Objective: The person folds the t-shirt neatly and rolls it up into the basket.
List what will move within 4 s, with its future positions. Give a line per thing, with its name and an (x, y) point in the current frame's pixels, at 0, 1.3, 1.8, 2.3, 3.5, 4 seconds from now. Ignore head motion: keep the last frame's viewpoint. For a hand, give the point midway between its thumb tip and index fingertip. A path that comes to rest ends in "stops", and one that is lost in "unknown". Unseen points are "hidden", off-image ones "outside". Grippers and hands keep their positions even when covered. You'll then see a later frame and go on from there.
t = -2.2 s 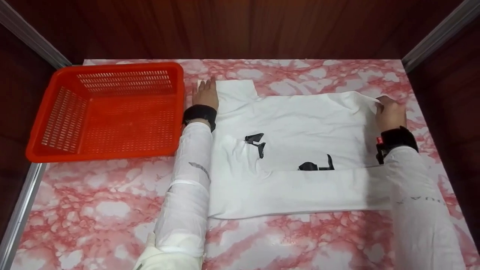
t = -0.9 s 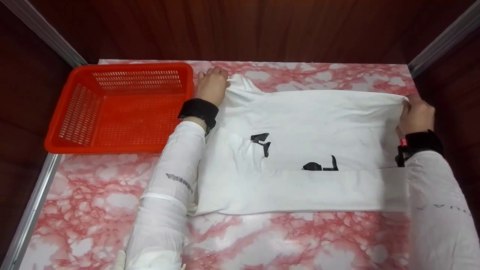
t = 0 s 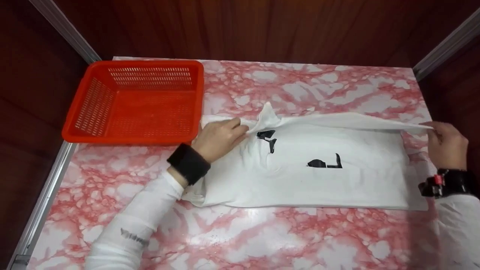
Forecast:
white t-shirt: hidden (299, 164) (297, 163) (299, 161) hidden (300, 151)

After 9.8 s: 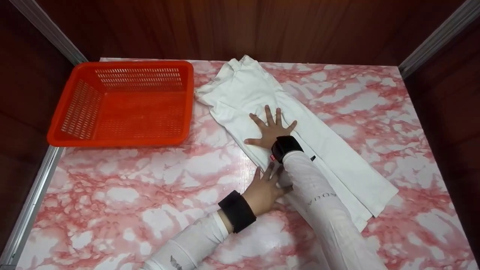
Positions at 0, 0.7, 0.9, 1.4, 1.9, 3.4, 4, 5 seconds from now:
white t-shirt: (288, 137) (285, 140) (284, 141) (282, 142) (279, 143) (276, 146) (275, 147) (272, 147)
left hand: (293, 197) (281, 196) (279, 195) (273, 195) (267, 191) (300, 212) unknown
right hand: (252, 126) (251, 122) (251, 121) (251, 118) (251, 115) (271, 139) (270, 140) (265, 135)

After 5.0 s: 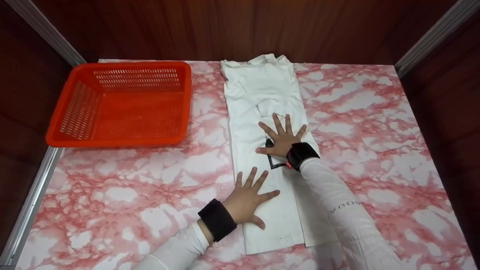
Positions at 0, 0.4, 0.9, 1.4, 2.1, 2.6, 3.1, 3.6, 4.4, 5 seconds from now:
right hand: (262, 135) (261, 133) (257, 131) (253, 128) (252, 130) (276, 164) (286, 239) (287, 240) (286, 232) (288, 229)

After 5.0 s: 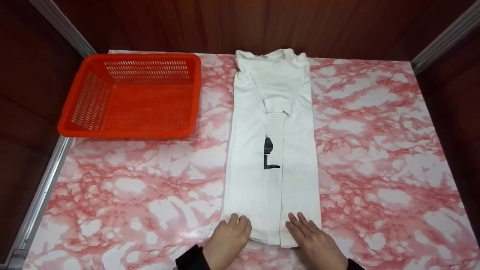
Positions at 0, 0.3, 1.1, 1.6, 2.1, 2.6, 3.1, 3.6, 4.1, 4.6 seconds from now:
white t-shirt: (273, 146) (273, 145) (273, 130) (273, 126) stops
left hand: (247, 221) (243, 220) (248, 162) (249, 147) (241, 142) (249, 174) (245, 173) (245, 166) (244, 168) (243, 173)
right hand: (294, 225) (299, 225) (306, 169) (303, 152) (306, 147) (297, 177) (298, 176) (300, 171) (306, 171) (307, 177)

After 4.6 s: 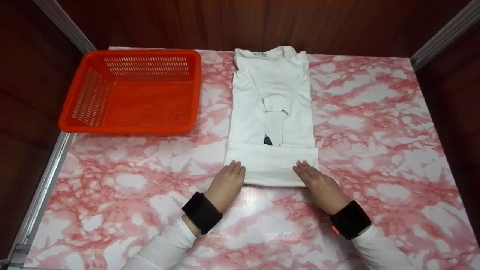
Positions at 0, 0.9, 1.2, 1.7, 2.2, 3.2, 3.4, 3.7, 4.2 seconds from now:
white t-shirt: (272, 121) (270, 134) (271, 140) (271, 149) (270, 156) (270, 137) (270, 134) (270, 132) (270, 130)
left hand: (244, 168) (240, 185) (240, 191) (239, 203) (239, 212) (240, 184) (242, 170) (244, 153) (244, 142)
right hand: (307, 172) (307, 187) (306, 194) (304, 208) (302, 218) (314, 189) (315, 176) (315, 159) (307, 147)

